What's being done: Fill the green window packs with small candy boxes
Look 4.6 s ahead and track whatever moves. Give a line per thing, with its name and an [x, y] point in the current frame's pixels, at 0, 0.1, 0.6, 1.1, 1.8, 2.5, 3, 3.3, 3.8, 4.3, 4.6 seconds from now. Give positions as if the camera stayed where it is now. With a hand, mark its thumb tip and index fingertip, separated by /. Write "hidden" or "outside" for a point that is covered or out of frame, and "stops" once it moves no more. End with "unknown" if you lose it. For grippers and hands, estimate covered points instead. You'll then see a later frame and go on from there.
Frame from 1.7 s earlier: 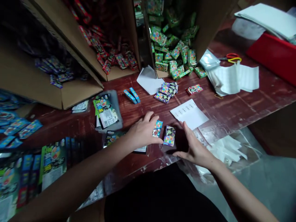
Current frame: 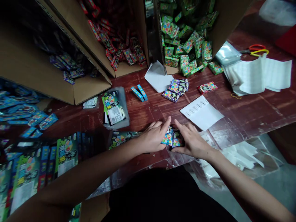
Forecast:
green window pack: [126, 139] [126, 139] [131, 141] [139, 141] [142, 135] [147, 134] stops
blue candy box: [167, 137] [167, 137] [164, 135] [160, 140] hidden hidden hidden hidden hidden hidden hidden
purple candy box: [177, 138] [177, 138] [173, 138] [167, 140] [163, 136] hidden hidden hidden hidden hidden hidden
red candy box: [208, 88] [208, 88] [208, 88] [208, 88] [208, 88] [203, 84] [182, 135] [185, 132] [167, 109] [172, 122] [186, 137]
green candy box: hidden hidden hidden hidden hidden hidden hidden hidden hidden [203, 66] [198, 133]
purple candy box: [170, 96] [170, 96] [170, 96] [170, 96] [170, 96] [171, 93] [170, 113] [173, 118] [176, 112] stops
left hand: [165, 144]/[171, 118] [165, 145]/[170, 117] [142, 155]/[149, 131] [150, 153]/[155, 131] [152, 150]/[155, 128] [177, 100]/[168, 82] [176, 117]/[170, 107] [176, 114]/[171, 107] [176, 110]/[172, 99] [176, 118]/[176, 111] [191, 148]/[191, 126]
right hand: [174, 150]/[176, 120] [172, 149]/[177, 119] [167, 146]/[173, 121] [167, 156]/[164, 126] [166, 146]/[160, 126] [195, 86]/[209, 73] [188, 124]/[183, 121] [182, 140]/[189, 118] [175, 114]/[180, 80] [200, 79]/[200, 74] [205, 136]/[210, 128]

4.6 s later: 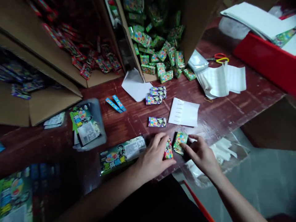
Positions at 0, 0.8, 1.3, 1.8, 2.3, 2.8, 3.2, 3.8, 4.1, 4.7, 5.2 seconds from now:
green window pack: [123, 155] [125, 157] [131, 161] [134, 159] [138, 151] [151, 160] [153, 164] [154, 163] [156, 162] [158, 160] [152, 155]
red candy box: [168, 149] [168, 152] [157, 150] [155, 155] hidden hidden hidden hidden hidden hidden hidden
green candy box: [180, 142] [179, 149] [166, 150] [164, 153] [155, 136] hidden hidden hidden hidden hidden hidden
left hand: [174, 161]/[172, 137] [164, 169]/[155, 130] [143, 171]/[141, 145] [143, 172]/[145, 146] [150, 159]/[139, 134] [144, 148]/[139, 134] [144, 141]/[146, 135] [150, 137]/[150, 139] [152, 137]/[153, 138] [153, 139]/[157, 140] [159, 124]/[160, 117]
right hand: [186, 145]/[191, 135] [183, 166]/[179, 131] [164, 160]/[159, 140] [168, 172]/[159, 142] [159, 155]/[157, 136] [157, 142]/[158, 132] [162, 142]/[159, 134] [162, 139]/[161, 139] [166, 141]/[163, 139] [170, 146]/[164, 141] [182, 111]/[174, 107]

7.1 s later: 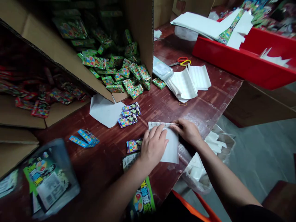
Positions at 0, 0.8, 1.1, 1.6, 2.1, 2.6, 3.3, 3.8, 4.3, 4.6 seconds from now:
green window pack: [140, 186] [140, 186] [140, 186] [140, 186] [141, 187] [143, 217] [130, 209] [128, 201] [118, 215] [118, 208]
white label sheet: [165, 142] [166, 142] [167, 142] [167, 142] [156, 165] stops
blue cartoon card: hidden hidden hidden hidden hidden hidden hidden [88, 137] [106, 110] [82, 152]
left hand: [166, 138]/[165, 130] [169, 141]/[169, 134] [169, 140]/[170, 132] [170, 141]/[170, 133] [127, 166]/[129, 158] [120, 200]/[125, 194] [100, 211]/[94, 202] outside outside/[80, 198] [90, 219]/[82, 192]
right hand: [172, 126]/[172, 125] [167, 126]/[167, 125] [177, 127]/[177, 125] [176, 125]/[173, 113] [169, 158]/[170, 131] [122, 203]/[115, 172] [124, 205]/[112, 179] [113, 203]/[126, 168] [113, 113]/[107, 101] [83, 138]/[90, 103]

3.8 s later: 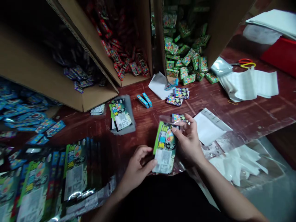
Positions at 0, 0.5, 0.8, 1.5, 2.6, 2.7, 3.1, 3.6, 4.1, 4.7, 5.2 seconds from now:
green window pack: [166, 147] [154, 153] [153, 150] [159, 153] [158, 154] [158, 153] [158, 155] [158, 154] [159, 153] [162, 154] [168, 155]
blue cartoon card: [172, 84] [168, 81] [162, 94] [160, 116] [167, 135] [169, 135] [151, 120] [159, 125] [163, 125] [159, 129] [163, 132]
left hand: [158, 158]/[153, 146] [150, 142]/[141, 128] [148, 139]/[140, 126] [157, 146]/[151, 128] [157, 144]/[153, 130] [157, 144]/[153, 130] [158, 144]/[154, 130] [159, 144]/[156, 130] [157, 144]/[153, 130] [161, 149]/[155, 132] [165, 151]/[158, 130]
right hand: [172, 131]/[182, 118] [170, 86]/[169, 75] [168, 85]/[176, 65] [168, 111]/[181, 85] [160, 125]/[157, 113] [160, 125]/[159, 113] [158, 110]/[160, 106] [165, 123]/[165, 112] [168, 121]/[165, 106] [167, 129]/[160, 110] [169, 134]/[152, 120]

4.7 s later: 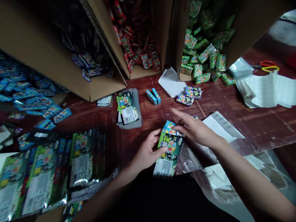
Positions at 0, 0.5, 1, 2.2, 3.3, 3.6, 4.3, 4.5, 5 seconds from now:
green window pack: [168, 153] [173, 155] [172, 154] [163, 159] [162, 166] [162, 165] [163, 165] [160, 170] [95, 151]
blue cartoon card: [173, 129] [179, 133] [176, 132] hidden hidden hidden hidden hidden hidden
left hand: [169, 149]/[164, 130] [174, 152]/[166, 128] [173, 150]/[166, 128] [155, 140]/[158, 139] [160, 145]/[160, 145] [159, 150]/[160, 146] [161, 149]/[162, 146] [160, 150]/[162, 147] [92, 185]/[81, 163]
right hand: [177, 129]/[173, 108] [180, 135]/[164, 118] [180, 136]/[161, 121] [175, 143]/[190, 126] [171, 145]/[178, 119] [178, 144]/[175, 134] [168, 143]/[166, 138] [169, 149]/[165, 145] [90, 128]/[89, 125]

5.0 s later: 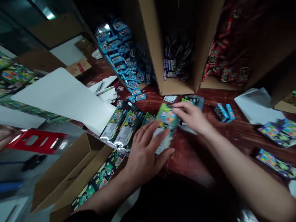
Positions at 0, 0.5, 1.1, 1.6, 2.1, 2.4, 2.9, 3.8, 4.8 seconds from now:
green window pack: [164, 128] [144, 120] stops
purple candy box: [275, 164] [275, 164] [275, 164] [275, 164] [275, 164] [275, 164] [260, 146] outside [275, 152]
green window pack: [189, 105] [193, 117] [212, 159] [213, 168] [209, 154] [212, 159] [230, 166] stops
blue candy box: [230, 112] [230, 112] [230, 112] [230, 112] [230, 112] [230, 112] [232, 105] [267, 151] [262, 141]
left hand: [169, 149]/[169, 131] [184, 135]/[180, 120] [225, 157]/[228, 156] [229, 175]/[230, 165] [222, 146]/[217, 142] [216, 149]/[206, 133] [236, 114]/[240, 92] [284, 144]/[256, 148] [257, 146]/[280, 140]
right hand: [172, 111]/[169, 109] [206, 143]/[196, 134] [235, 149]/[230, 145] [239, 165]/[234, 161] [224, 151]/[219, 151] [231, 153]/[231, 149] [261, 153]/[267, 147] [286, 157]/outside [276, 165]/outside

